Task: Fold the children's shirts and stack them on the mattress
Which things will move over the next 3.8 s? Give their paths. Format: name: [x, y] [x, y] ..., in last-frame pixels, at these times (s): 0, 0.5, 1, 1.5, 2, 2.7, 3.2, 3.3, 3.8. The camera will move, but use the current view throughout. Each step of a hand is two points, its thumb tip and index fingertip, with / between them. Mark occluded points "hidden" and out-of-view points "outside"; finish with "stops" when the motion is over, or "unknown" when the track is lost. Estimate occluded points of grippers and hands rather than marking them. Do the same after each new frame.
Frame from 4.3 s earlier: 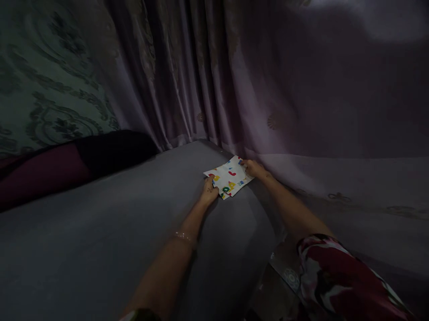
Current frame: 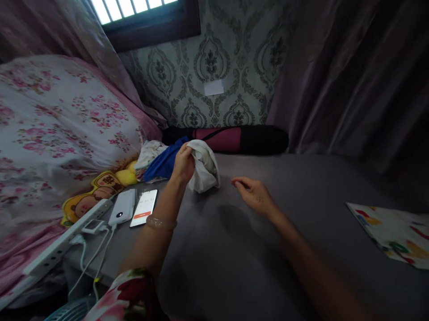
white long-sleeved shirt with bear print: [202, 167] [233, 178] [265, 196] [261, 208] [272, 194] [273, 192] [268, 186] [265, 192] [257, 203]
left hand: [194, 146]/[194, 144] [231, 156]/[233, 155] [253, 174]/[254, 172] [263, 181]/[264, 184] [277, 202]/[269, 202] [261, 196]/[259, 196] [231, 165]/[231, 164] [234, 169]/[233, 168] [239, 178]/[234, 180]
right hand: [236, 182]/[229, 182] [245, 174]/[241, 171] [288, 176]/[284, 184] [269, 186]/[264, 186] [291, 168]/[289, 173] [287, 166]/[284, 169] [304, 166]/[298, 169] [299, 170]/[295, 175] [285, 179]/[281, 179]

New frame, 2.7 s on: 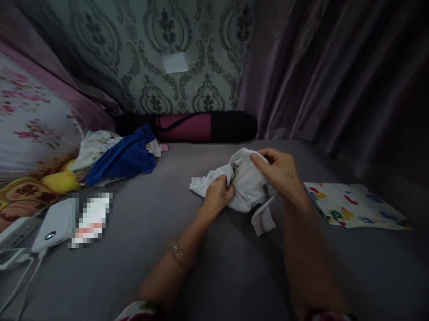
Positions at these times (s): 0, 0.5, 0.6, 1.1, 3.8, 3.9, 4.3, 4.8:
white long-sleeved shirt with bear print: [240, 182] [232, 179] [228, 185] [224, 196] [217, 152] [218, 152] [218, 157] [215, 225]
left hand: [230, 186]/[228, 186] [190, 158]/[192, 157] [194, 163]/[194, 161] [203, 171]/[200, 173] [185, 109]/[187, 110] unknown
right hand: [251, 154]/[250, 157] [266, 154]/[262, 157] [262, 158]/[259, 163] [250, 168]/[247, 168] [256, 114]/[250, 116] [258, 113]/[251, 115] [276, 115]/[269, 110] [268, 144]/[259, 148]

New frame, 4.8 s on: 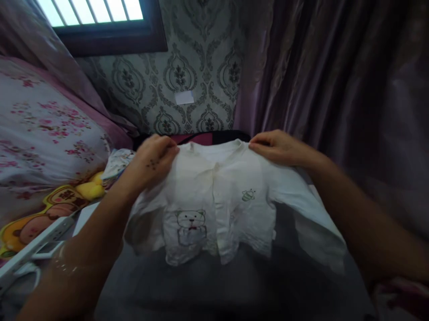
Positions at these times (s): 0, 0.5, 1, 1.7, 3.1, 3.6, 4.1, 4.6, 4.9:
white long-sleeved shirt with bear print: [220, 202] [222, 223] [219, 211] [217, 205] [212, 196] stops
left hand: [178, 153]/[178, 155] [199, 183]/[199, 185] [199, 175]/[198, 177] [203, 173]/[201, 173] [234, 177]/[236, 175] [236, 178]/[235, 175] [232, 173]/[236, 172] [233, 171]/[233, 172] [234, 170]/[233, 171]
right hand: [250, 148]/[246, 152] [237, 182]/[238, 183] [232, 175]/[234, 177] [226, 171]/[226, 170] [261, 190]/[254, 184] [279, 191]/[273, 186] [273, 186]/[273, 185] [276, 175]/[274, 174] [278, 178]/[277, 175]

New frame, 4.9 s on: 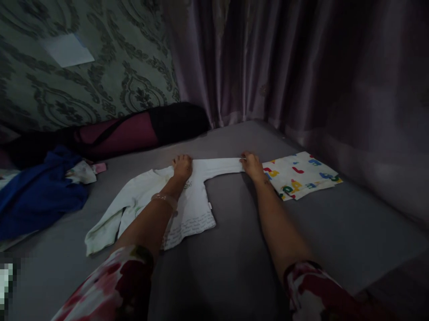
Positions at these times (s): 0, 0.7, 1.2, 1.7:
left hand: [190, 160]/[189, 160] [194, 167]/[197, 162] [199, 167]/[195, 160] [202, 168]/[196, 159]
right hand: [243, 159]/[241, 154] [243, 162]/[246, 163] [248, 159]/[251, 161] [220, 166]/[223, 159]

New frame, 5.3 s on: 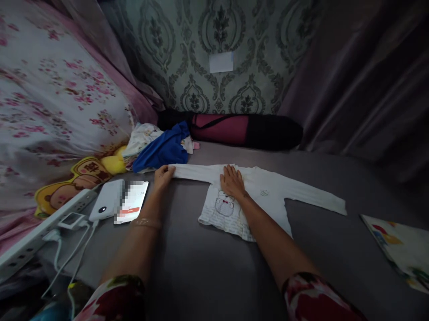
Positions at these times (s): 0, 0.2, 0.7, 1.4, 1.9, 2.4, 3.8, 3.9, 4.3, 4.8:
left hand: [175, 167]/[174, 168] [173, 164]/[173, 165] [173, 168]/[170, 171] [183, 184]/[179, 183] [211, 227]/[207, 209] [207, 216]/[206, 204] [202, 216]/[201, 216] [216, 206]/[217, 205] [235, 210]/[233, 195] [236, 231]/[239, 215]
right hand: [222, 175]/[225, 167] [220, 176]/[224, 167] [216, 173]/[222, 166] [246, 175]/[246, 166] [286, 245]/[285, 222] [285, 243]/[286, 223] [296, 245]/[296, 255] [282, 216]/[274, 216] [258, 206]/[261, 193] [251, 250]/[247, 224]

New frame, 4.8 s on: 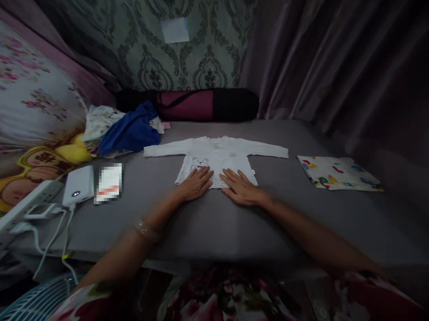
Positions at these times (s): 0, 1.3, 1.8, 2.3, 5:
left hand: [211, 183]/[213, 173] [216, 187]/[218, 188] [209, 172]/[213, 172] [227, 180]/[224, 168] [235, 145]/[236, 142]
right hand: [223, 191]/[219, 176] [221, 176]/[218, 177] [217, 183]/[214, 185] [228, 174]/[229, 163] [281, 146]/[280, 147]

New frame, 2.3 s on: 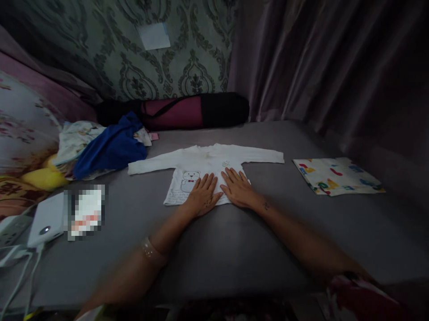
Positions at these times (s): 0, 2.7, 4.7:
left hand: [220, 195]/[216, 181] [227, 153]/[228, 150] [198, 142]/[206, 147]
right hand: [222, 188]/[222, 174] [275, 151]/[274, 152] [217, 139]/[212, 140]

